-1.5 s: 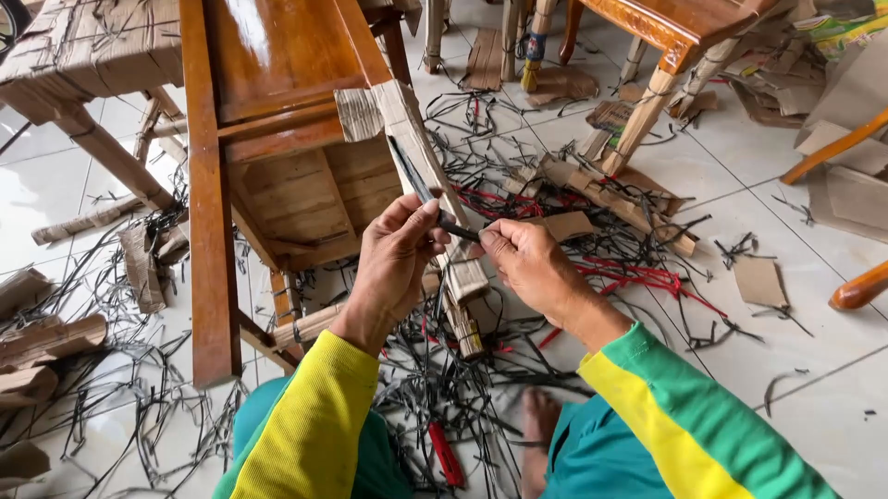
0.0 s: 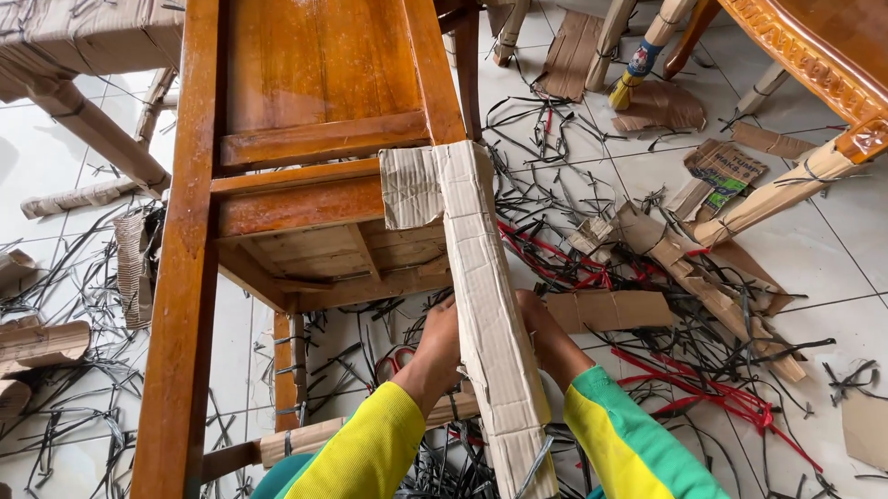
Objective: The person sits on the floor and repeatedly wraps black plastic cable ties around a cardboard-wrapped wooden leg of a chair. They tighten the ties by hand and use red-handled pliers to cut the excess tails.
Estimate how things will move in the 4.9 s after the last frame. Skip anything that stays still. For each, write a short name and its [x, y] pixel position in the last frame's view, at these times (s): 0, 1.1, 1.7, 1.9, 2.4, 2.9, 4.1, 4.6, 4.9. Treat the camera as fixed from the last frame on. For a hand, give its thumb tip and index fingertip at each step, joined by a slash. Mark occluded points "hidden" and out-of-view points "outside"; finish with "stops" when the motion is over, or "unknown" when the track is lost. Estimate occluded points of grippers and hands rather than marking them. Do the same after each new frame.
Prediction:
left hand: [463, 285]/[479, 302] [441, 235]/[439, 239] [460, 225]/[465, 226] [460, 224]/[460, 220] [440, 211]/[441, 211] [443, 220]/[444, 199] [476, 213]/[484, 236] [462, 206]/[444, 188] [463, 240]/[439, 174]
right hand: [497, 306]/[505, 323] [500, 233]/[507, 243] [485, 228]/[492, 237] [481, 223]/[491, 231] [485, 221]/[495, 227] [487, 215]/[496, 221] [500, 208]/[502, 216] [475, 228]/[471, 219] [481, 227]/[475, 225]

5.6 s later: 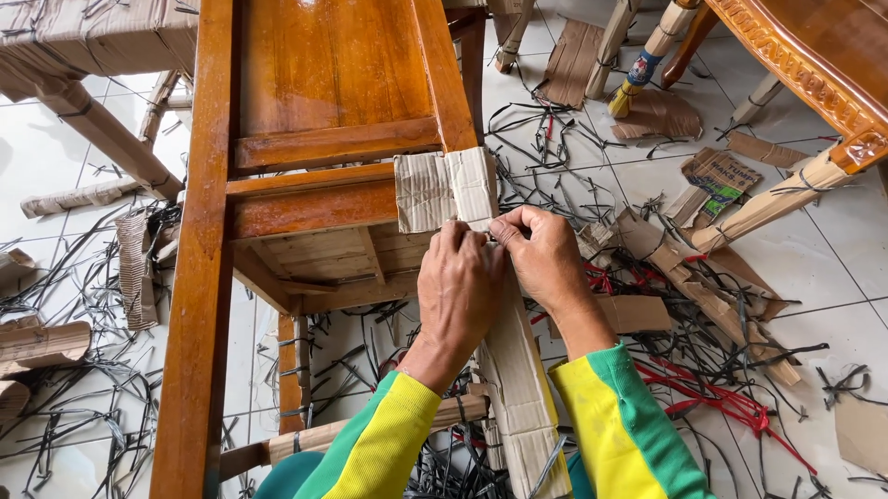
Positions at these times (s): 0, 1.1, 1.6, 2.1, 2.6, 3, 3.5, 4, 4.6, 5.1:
short black plastic tie strip: [488, 236] [491, 230] [492, 228] [476, 229] [479, 228] [483, 234] [470, 231] [483, 226] [472, 224] [466, 229]
left hand: [496, 251]/[481, 247] [484, 233]/[481, 236] [480, 227]/[485, 239] [450, 224]/[467, 248] [454, 208]/[467, 237] [440, 205]/[458, 232] [433, 209]/[449, 233] [486, 234]/[477, 222] [471, 217]/[470, 220] [471, 228]/[460, 223]
right hand: [491, 221]/[492, 232] [501, 217]/[504, 233] [507, 215]/[513, 231] [500, 204]/[490, 228] [523, 186]/[513, 215] [538, 185]/[528, 210] [521, 174]/[506, 203] [491, 195]/[490, 221] [483, 215]/[487, 223] [482, 230]/[487, 236]

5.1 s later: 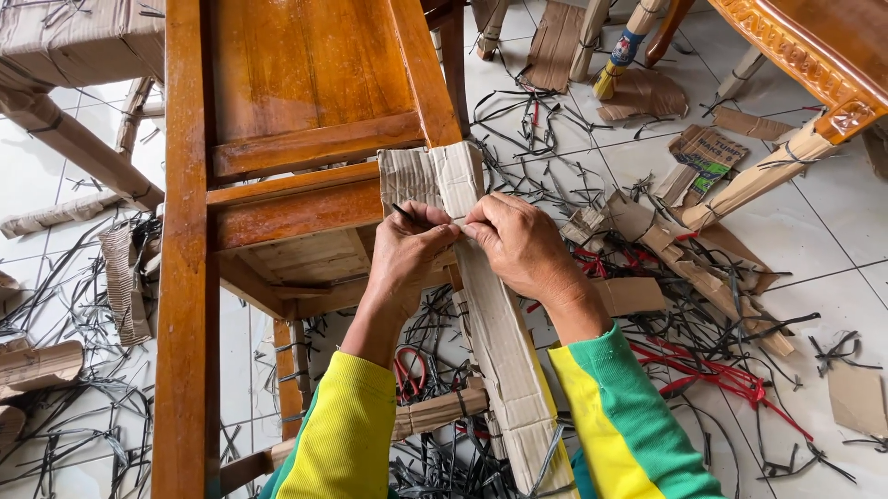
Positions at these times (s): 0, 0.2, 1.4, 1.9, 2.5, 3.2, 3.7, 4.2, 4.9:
left hand: [460, 223]/[449, 219] [459, 227]/[447, 217] [447, 238]/[446, 228] [451, 231]/[447, 224] [438, 251]/[437, 258] [432, 315]/[409, 311] unknown
right hand: [472, 225]/[477, 231] [467, 233]/[470, 236] [466, 219]/[458, 215] [460, 218]/[459, 220] [482, 216]/[488, 230] [512, 321]/[507, 287] [534, 457]/[527, 450] outside [611, 468]/[617, 461]

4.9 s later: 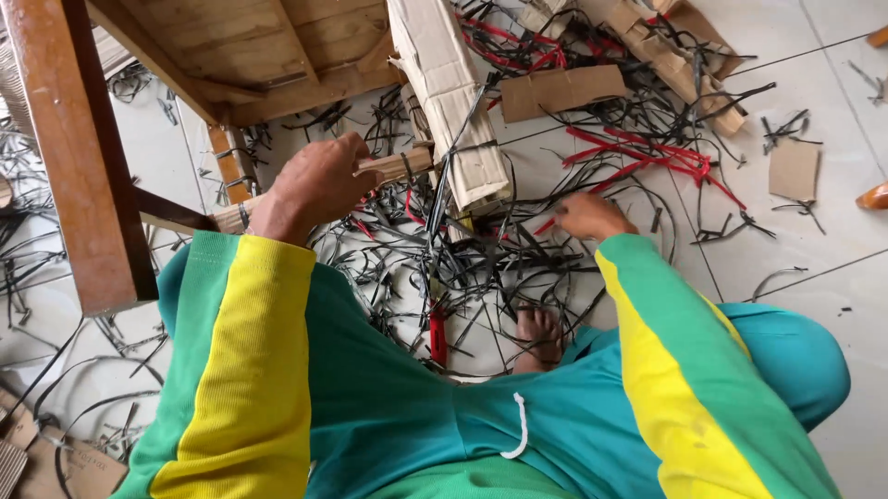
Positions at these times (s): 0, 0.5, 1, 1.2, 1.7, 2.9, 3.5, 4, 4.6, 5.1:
tangled bunch of black plastic strips: [469, 263] [469, 263] [469, 263] [450, 259] [472, 264] [497, 265] [491, 267] [488, 270] [479, 272] [477, 272]
left hand: [380, 179]/[367, 158] [366, 180]/[360, 160] [353, 196]/[349, 175] [341, 192]/[335, 175] [428, 246]/[420, 223] [488, 253]/[488, 248] [452, 217]/[462, 214] [448, 216]/[458, 208] [457, 226]/[428, 200] [461, 230]/[435, 205]
right hand: [555, 219]/[562, 219] [483, 238]/[487, 237] [398, 277]/[394, 271] [407, 264]/[406, 266] [464, 223]/[461, 219] [502, 158]/[489, 168] [475, 215]/[478, 209] [478, 216]/[483, 223] [461, 216]/[466, 218] [463, 205]/[465, 208]

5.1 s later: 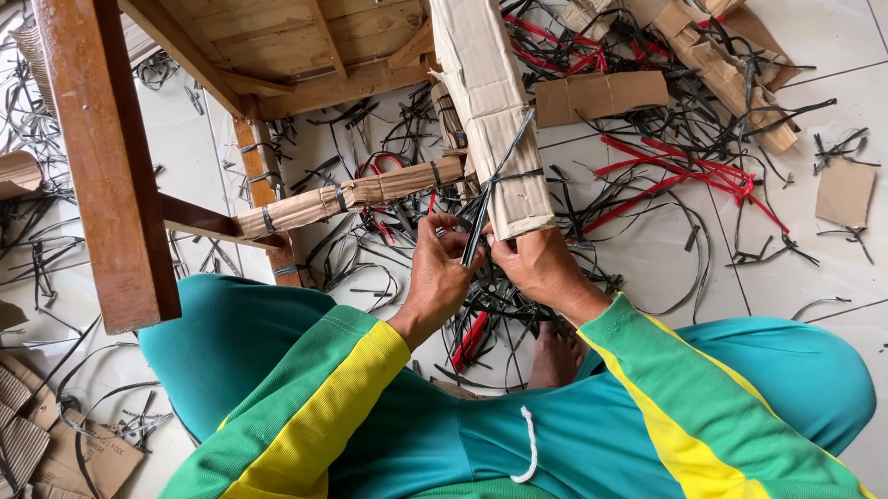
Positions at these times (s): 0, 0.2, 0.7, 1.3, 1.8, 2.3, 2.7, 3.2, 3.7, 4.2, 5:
left hand: [484, 251]/[458, 221] [483, 251]/[458, 224] [481, 246]/[479, 257] [469, 237]/[475, 228] [468, 226]/[459, 226] [484, 238]/[482, 217] [492, 238]/[485, 215] [481, 234]/[476, 231] [486, 235]/[472, 217] [489, 237]/[487, 231] [482, 232]/[487, 228]
right hand: [488, 226]/[490, 229] [491, 228]/[490, 227] [492, 238]/[522, 257] [494, 231]/[496, 229] [496, 236]/[503, 263] [498, 225]/[503, 255] [504, 233]/[509, 262] [497, 227]/[514, 238] [509, 234]/[512, 241] [511, 226]/[518, 231] [493, 235]/[510, 246]

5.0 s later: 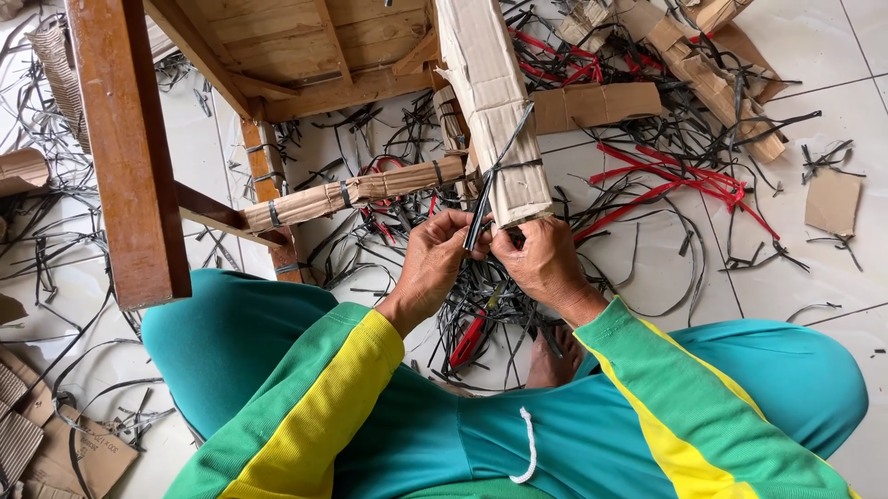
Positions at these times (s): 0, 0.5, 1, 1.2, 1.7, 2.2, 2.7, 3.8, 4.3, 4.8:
tangled bunch of black plastic strips: [483, 287] [482, 288] [486, 285] [487, 281] [493, 275] [496, 273] [504, 277] [501, 289] [493, 278] [508, 286]
left hand: [483, 224]/[488, 221] [469, 231]/[473, 230] [479, 229]/[481, 227] [438, 199]/[448, 205] [421, 194]/[427, 206] [369, 206]/[377, 205] [455, 229]/[469, 209] [483, 243]/[483, 244] [391, 248]/[397, 244] [489, 254]/[494, 215]
right hand: [494, 228]/[509, 239] [490, 239]/[487, 232] [490, 226]/[495, 224] [490, 229]/[490, 231] [569, 167]/[555, 184] [537, 215]/[538, 222] [521, 222]/[511, 232] [504, 230]/[506, 259] [533, 224]/[527, 249] [517, 244]/[501, 257]

